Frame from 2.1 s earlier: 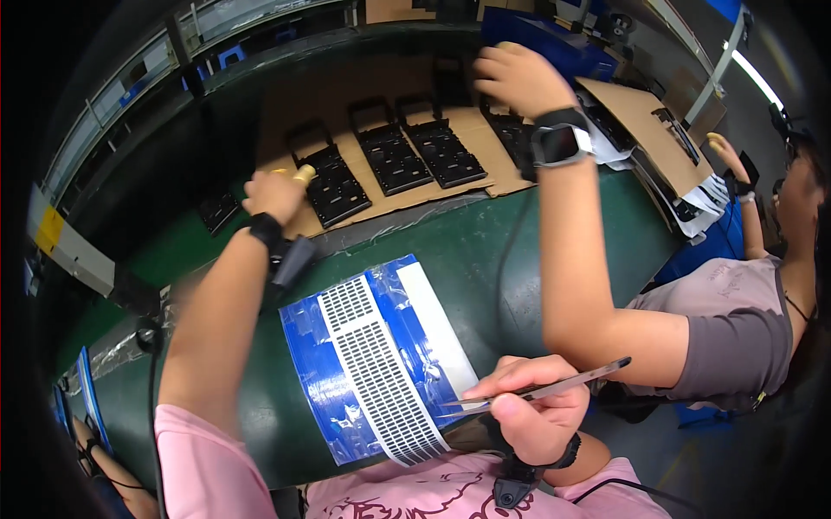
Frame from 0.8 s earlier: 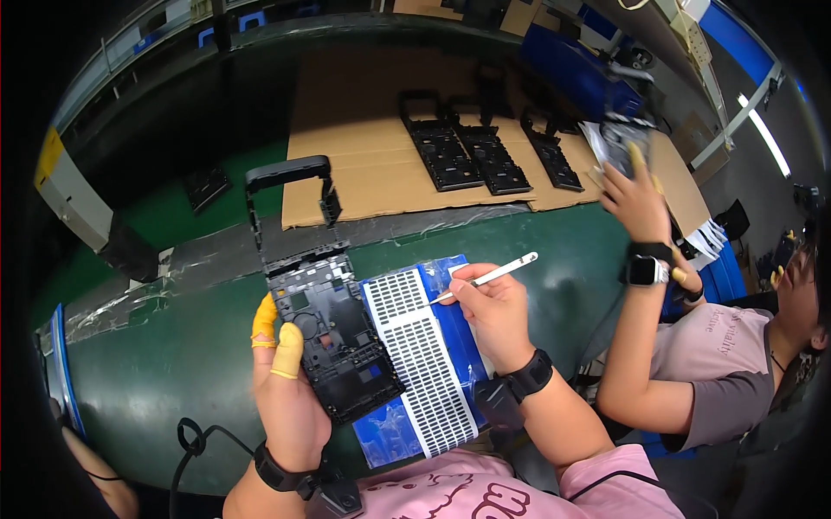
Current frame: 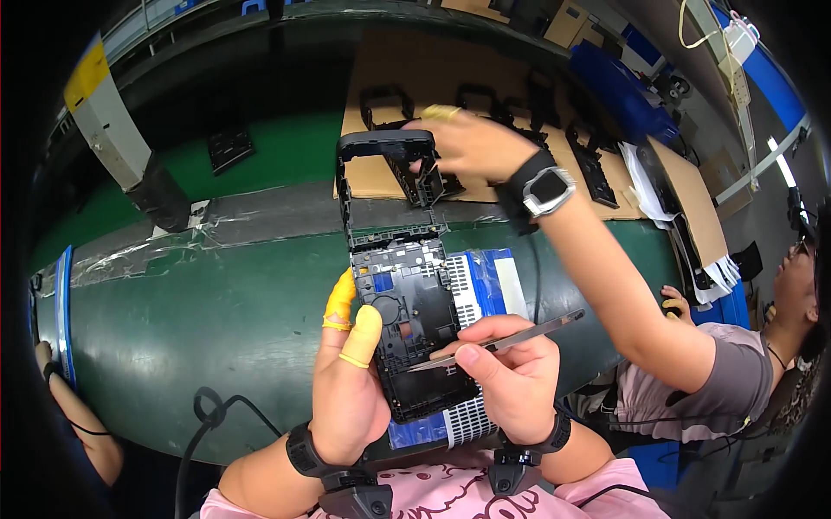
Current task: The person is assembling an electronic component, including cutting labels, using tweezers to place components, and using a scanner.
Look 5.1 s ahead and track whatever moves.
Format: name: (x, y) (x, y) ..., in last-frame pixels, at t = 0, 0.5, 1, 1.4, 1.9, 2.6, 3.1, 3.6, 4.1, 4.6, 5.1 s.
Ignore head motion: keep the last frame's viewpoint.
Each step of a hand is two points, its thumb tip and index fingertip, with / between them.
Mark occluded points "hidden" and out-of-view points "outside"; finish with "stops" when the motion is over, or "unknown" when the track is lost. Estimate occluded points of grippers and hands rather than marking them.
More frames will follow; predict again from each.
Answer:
metal tweezers: (496, 344) (499, 340) (500, 341) (534, 295) (520, 264) (532, 279) (493, 315) (490, 315) (523, 304) (609, 331) (532, 258)
black plastic device housing: (409, 292) (415, 292) (418, 290) (402, 280) (375, 277) (406, 292) (414, 310) (404, 314) (406, 317) (296, 141) (294, 132)
black plastic device housing: (415, 169) (415, 169) (415, 169) (415, 169) (415, 169) (415, 169) (415, 169) (415, 169) (415, 169) (415, 169) (402, 150)
left hand: (368, 307)/(363, 265) (371, 307)/(365, 265) (370, 309)/(365, 266) (396, 366)/(338, 253) (313, 280)/(303, 245) (359, 292)/(346, 250) (373, 307)/(366, 260) (373, 307)/(364, 260) (394, 322)/(371, 257) (265, 119)/(252, 119) (365, 128)/(358, 127)
right hand: (464, 357)/(463, 331) (465, 353)/(464, 328) (462, 354)/(462, 329) (517, 302)/(514, 286) (493, 266)/(493, 257) (503, 286)/(500, 273) (452, 327)/(452, 304) (450, 325)/(450, 305) (500, 307)/(499, 292) (596, 326)/(594, 315) (506, 261)/(505, 252)

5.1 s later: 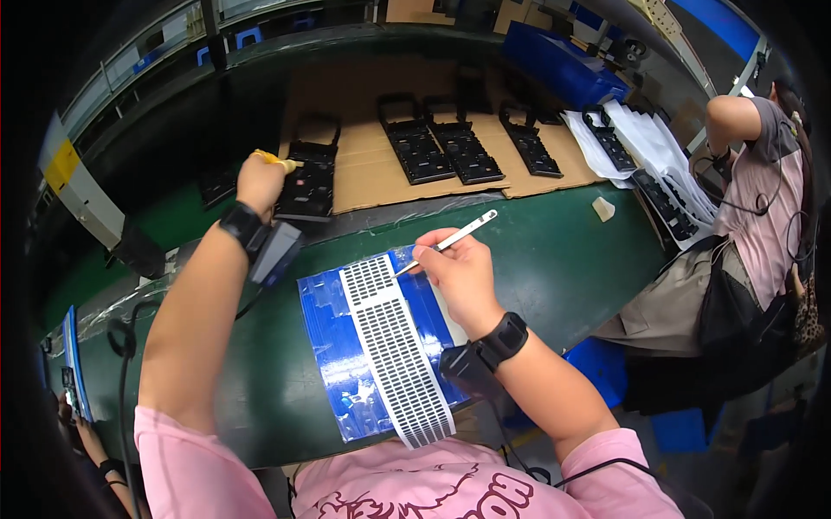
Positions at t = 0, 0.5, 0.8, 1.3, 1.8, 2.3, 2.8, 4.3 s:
metal tweezers: (445, 244) (441, 249) (441, 248) (433, 246) (422, 313) (401, 326) (398, 330) (424, 252)
black plastic device housing: (309, 175) (296, 300) (298, 294) (310, 309) (347, 309) (303, 307) hidden (225, 272)
left hand: (289, 162)/(284, 162) (272, 305)/(269, 272) (282, 302)/(269, 273) (265, 305)/(286, 279) (302, 311)/(311, 282) (294, 309)/(300, 280) unknown
right hand: (419, 252)/(419, 244) (416, 256)/(417, 249) (416, 258)/(415, 249) (408, 261)/(407, 252) (376, 331)/(374, 312) (371, 341)/(370, 320) (366, 346)/(365, 328) (400, 262)/(401, 255)

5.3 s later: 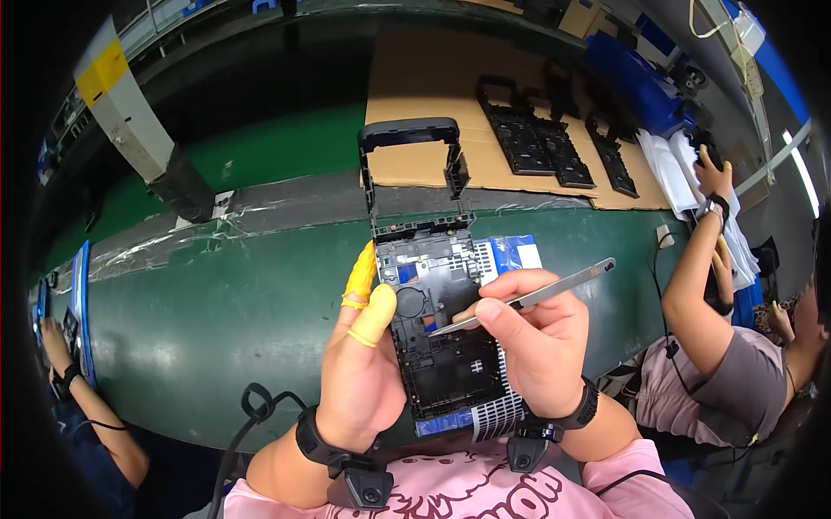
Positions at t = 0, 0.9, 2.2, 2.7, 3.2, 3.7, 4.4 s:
metal tweezers: (522, 301) (522, 301) (616, 330) (545, 268) (546, 262) (530, 314) (508, 333)
black plastic device housing: (432, 298) (376, 325) (330, 115) stops
black plastic device housing: (515, 134) (515, 134) (500, 128) (423, 309) (416, 299) (433, 308) (423, 309)
left hand: (390, 288)/(391, 243) (431, 338)/(379, 237) (468, 119)/(467, 109) (319, 282)/(335, 252) (345, 285)/(360, 258) (381, 295)/(388, 264) (375, 296)/(384, 264)
right hand: (483, 312)/(488, 289) (510, 304)/(515, 288) (590, 335)/(592, 322) (517, 272)/(516, 263) (521, 267)/(522, 258) (506, 322)/(500, 299) (474, 347)/(471, 328)

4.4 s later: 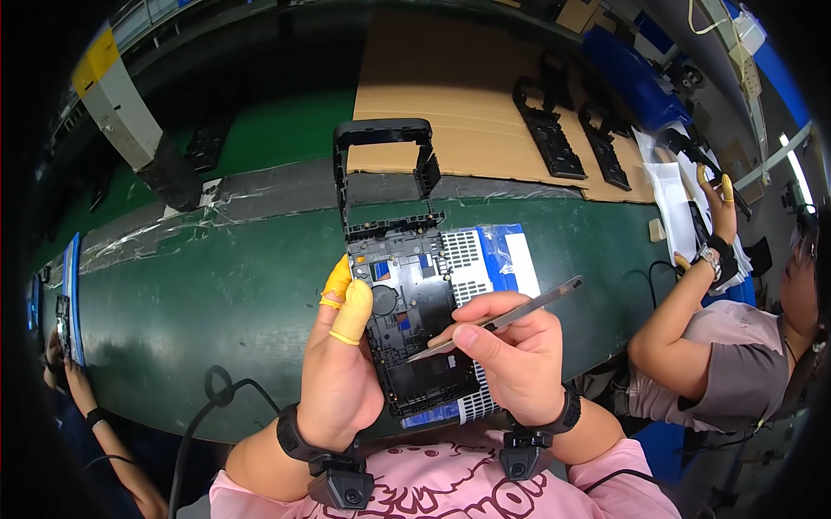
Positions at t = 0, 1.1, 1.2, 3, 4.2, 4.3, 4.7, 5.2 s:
metal tweezers: (497, 320) (536, 255) (537, 256) (495, 294) (628, 339) (633, 324) (637, 338) (616, 335)
black plastic device housing: (409, 292) (373, 260) (373, 262) (414, 297) hidden hidden hidden hidden
black plastic device housing: (549, 136) (549, 136) (549, 136) (549, 136) (549, 136) (549, 136) (549, 136) (520, 133)
left hand: (362, 279)/(372, 247) (335, 294)/(327, 224) (317, 278)/(328, 226) (367, 286)/(377, 242) (379, 82)/(359, 69) (462, 99)/(440, 90) (492, 105)/(484, 106) (505, 105)/(508, 108)
right hand: (462, 334)/(460, 314) (510, 257)/(509, 248) (510, 258)/(510, 250) (458, 303)/(458, 282) (611, 339)/(607, 329) (612, 329)/(609, 324) (622, 339)/(620, 339) (596, 339)/(592, 326)

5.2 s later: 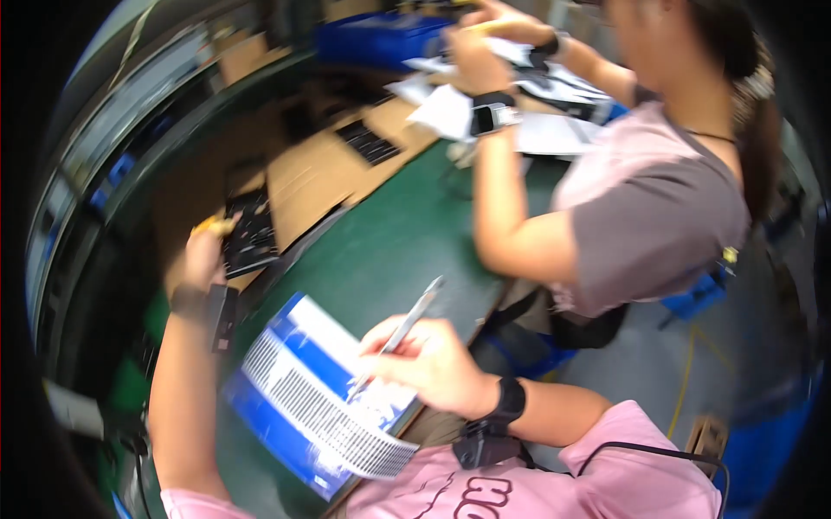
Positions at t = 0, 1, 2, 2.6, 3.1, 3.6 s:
metal tweezers: (397, 336) (291, 337) (256, 425) (255, 421) (278, 334) (281, 334)
black plastic device housing: (248, 227) (202, 435) (213, 439) (211, 437) (156, 442) (159, 443)
left hand: (223, 219)/(228, 218) (193, 446)/(189, 420) (202, 447)/(197, 415) (230, 466)/(198, 415) (183, 462)/(166, 425) (178, 450)/(175, 422)
right hand: (366, 364)/(359, 353) (276, 356)/(273, 348) (254, 443)/(242, 428) (253, 440)/(243, 427) (267, 348)/(266, 344) (270, 350)/(268, 344)

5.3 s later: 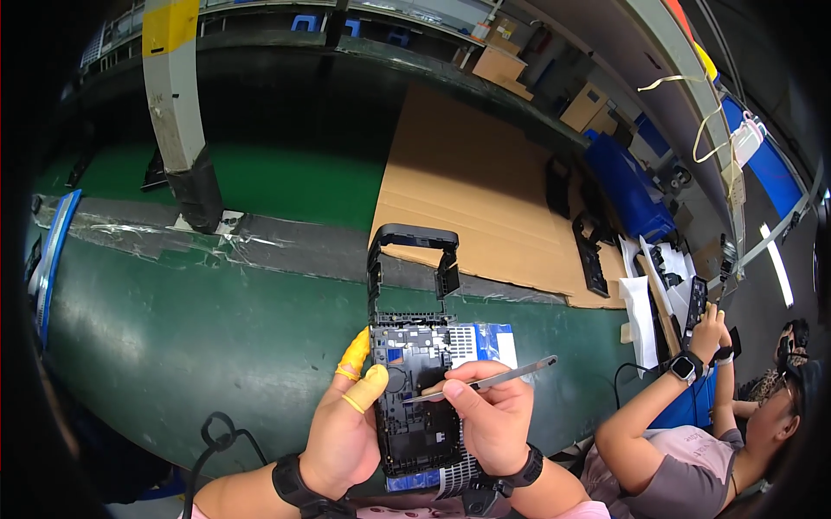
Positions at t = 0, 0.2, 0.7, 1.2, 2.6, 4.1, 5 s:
metal tweezers: (482, 383) (497, 377) (582, 398) (581, 395) (508, 352) (503, 400) (492, 404)
black plastic device housing: hidden (415, 368) (393, 208) (433, 194) stops
black plastic device housing: (591, 261) (591, 261) (591, 261) (591, 261) (411, 349) (425, 368) (419, 369)
right hand: (451, 388)/(452, 370) (477, 379)/(478, 363) (567, 395)/(567, 390) (571, 391)/(572, 388) (490, 352)/(488, 346) (476, 412)/(475, 387) (464, 409)/(467, 392)

